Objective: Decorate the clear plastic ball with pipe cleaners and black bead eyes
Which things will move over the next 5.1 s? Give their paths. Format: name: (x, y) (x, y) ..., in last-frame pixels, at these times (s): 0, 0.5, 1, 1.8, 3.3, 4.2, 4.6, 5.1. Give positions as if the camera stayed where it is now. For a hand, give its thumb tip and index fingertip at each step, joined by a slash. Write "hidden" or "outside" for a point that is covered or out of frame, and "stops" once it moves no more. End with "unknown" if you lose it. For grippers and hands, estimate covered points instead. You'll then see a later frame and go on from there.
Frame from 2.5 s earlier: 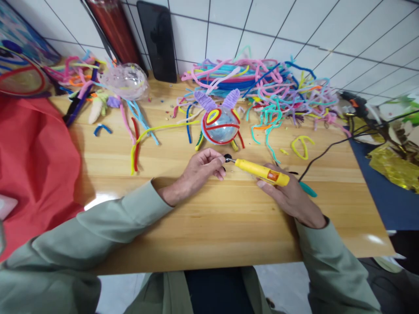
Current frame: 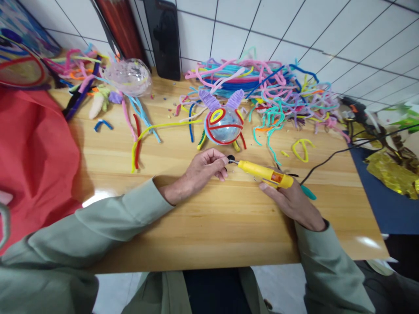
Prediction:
yellow hot glue gun: (266, 174) (269, 173) (267, 174) hidden (330, 167) stops
black bead eye: (231, 159) (230, 158) (231, 159) (232, 159) (231, 160) (248, 172) (248, 174) (268, 135)
left hand: (234, 160)/(225, 163) (234, 160)/(224, 163) (234, 160)/(224, 164) (234, 160)/(224, 164) (233, 165)/(224, 163) (252, 180)/(235, 183) (250, 178)/(238, 181) (229, 125)/(228, 121)

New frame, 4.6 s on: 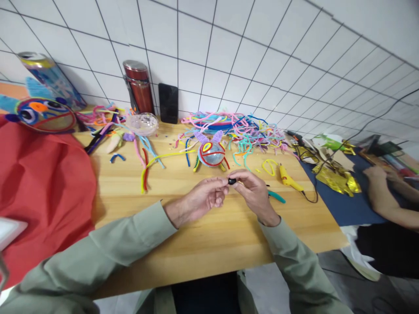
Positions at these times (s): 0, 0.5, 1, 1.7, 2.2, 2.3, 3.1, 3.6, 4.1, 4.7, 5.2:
black bead eye: (232, 181) (240, 157) (228, 153) (221, 158) stops
left hand: (232, 181)/(226, 188) (216, 152)/(215, 150) (214, 164)/(217, 153) stops
right hand: (230, 182)/(228, 178) (240, 158)/(244, 156) (229, 154)/(231, 152) (223, 159)/(224, 157) (222, 158)/(222, 158) (222, 158)/(222, 158) (225, 156)/(224, 158) (223, 160)/(220, 159) (222, 160)/(220, 159) stops

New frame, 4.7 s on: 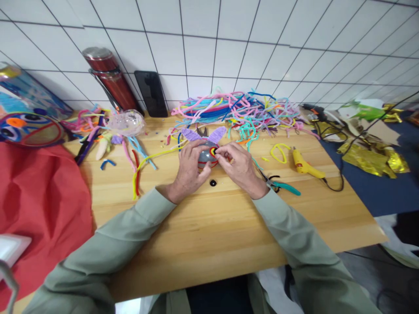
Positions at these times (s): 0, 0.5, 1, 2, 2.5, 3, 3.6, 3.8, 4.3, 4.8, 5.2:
yellow hot glue gun: (304, 166) (304, 166) (304, 166) (304, 166) (304, 164) (320, 164) (229, 180) (225, 183) (218, 184) stops
black bead eye: (215, 152) (215, 152) (214, 152) (216, 148) (218, 138) stops
black bead eye: (213, 182) (213, 182) (213, 182) (213, 182) (213, 182) (211, 172) stops
left hand: (209, 162)/(210, 149) (208, 162)/(210, 150) (208, 161)/(210, 149) (214, 162)/(209, 143) (209, 183)/(207, 181) (211, 173)/(211, 176) (211, 168)/(207, 172) (210, 169)/(205, 174) (207, 175)/(205, 175) stops
right hand: (218, 154)/(215, 156) (217, 154)/(215, 156) (220, 154)/(216, 155) (295, 169)/(289, 165) (304, 170)/(300, 161) (292, 164)/(296, 161) (238, 185)/(237, 179) (237, 187)/(234, 180) stops

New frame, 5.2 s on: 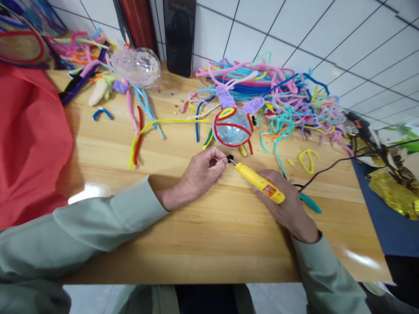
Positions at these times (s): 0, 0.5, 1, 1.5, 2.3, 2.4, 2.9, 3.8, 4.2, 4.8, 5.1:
yellow hot glue gun: (260, 183) (260, 183) (260, 183) (261, 183) (262, 182) (263, 182) (264, 182) (330, 188) (338, 192) stops
black bead eye: (230, 159) (230, 159) (230, 158) (230, 158) (231, 158) (231, 159) (231, 158) (233, 161) (220, 120) (226, 108) (228, 112)
left hand: (224, 163)/(223, 164) (223, 164)/(223, 165) (223, 163)/(224, 164) (224, 164)/(223, 165) (224, 163)/(224, 165) (224, 163)/(224, 165) (224, 163)/(224, 164) (230, 164)/(223, 166) (215, 125)/(212, 130) (218, 113)/(219, 120) (220, 117)/(221, 125)
right hand: (254, 187)/(253, 179) (255, 187)/(253, 180) (255, 185)/(255, 183) (255, 186)/(254, 181) (255, 186)/(256, 182) (256, 186)/(257, 182) (255, 186)/(256, 183) (330, 199)/(333, 188) (285, 166)/(294, 146) (232, 133)/(246, 116) (232, 134)/(245, 116)

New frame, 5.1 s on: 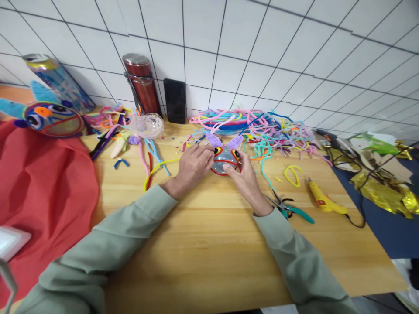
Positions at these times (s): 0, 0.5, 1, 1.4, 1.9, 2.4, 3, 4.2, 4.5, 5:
clear plastic ball with purple ears: (225, 161) (224, 161) (224, 162) (224, 162) (223, 163) (232, 172) (231, 189) stops
black bead eye: (237, 154) (236, 154) (236, 154) (236, 155) (236, 158) (250, 170) (249, 187) stops
black bead eye: (216, 151) (215, 151) (214, 152) (214, 153) (214, 156) (225, 167) (224, 185) (222, 186) stops
left hand: (211, 154)/(213, 160) (212, 155)/(212, 159) (211, 157)/(215, 154) (211, 158)/(215, 157) (205, 150)/(205, 148) (217, 161)/(220, 156) (225, 187)/(217, 175) (218, 184)/(215, 176) (221, 187)/(216, 177) (222, 187)/(216, 177)
right hand: (223, 165)/(231, 148) (223, 165)/(231, 149) (223, 166)/(231, 149) (222, 166)/(231, 149) (222, 170)/(232, 152) (232, 183)/(244, 159) (231, 201)/(242, 175) stops

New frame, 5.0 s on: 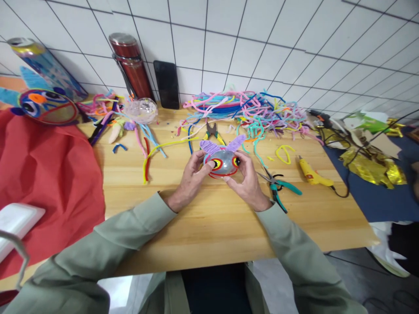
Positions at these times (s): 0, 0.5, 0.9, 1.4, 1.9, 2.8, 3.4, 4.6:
left hand: (214, 162)/(210, 155) (211, 160)/(208, 155) (209, 158)/(207, 155) (209, 158)/(207, 155) (219, 167)/(210, 155) (221, 170)/(212, 156) (213, 165)/(207, 157) unknown
right hand: (223, 176)/(233, 153) (222, 177)/(232, 153) (222, 177)/(232, 153) (222, 176)/(231, 154) (224, 176)/(231, 155) (234, 166)/(234, 159) (235, 168)/(235, 164) (236, 167)/(237, 164)

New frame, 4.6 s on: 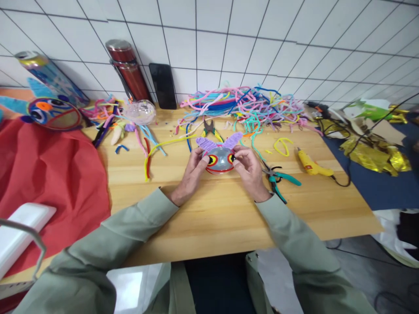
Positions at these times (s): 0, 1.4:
black bead eye: (209, 160) (211, 169)
right hand: (233, 160)/(234, 158) (231, 167)/(237, 148)

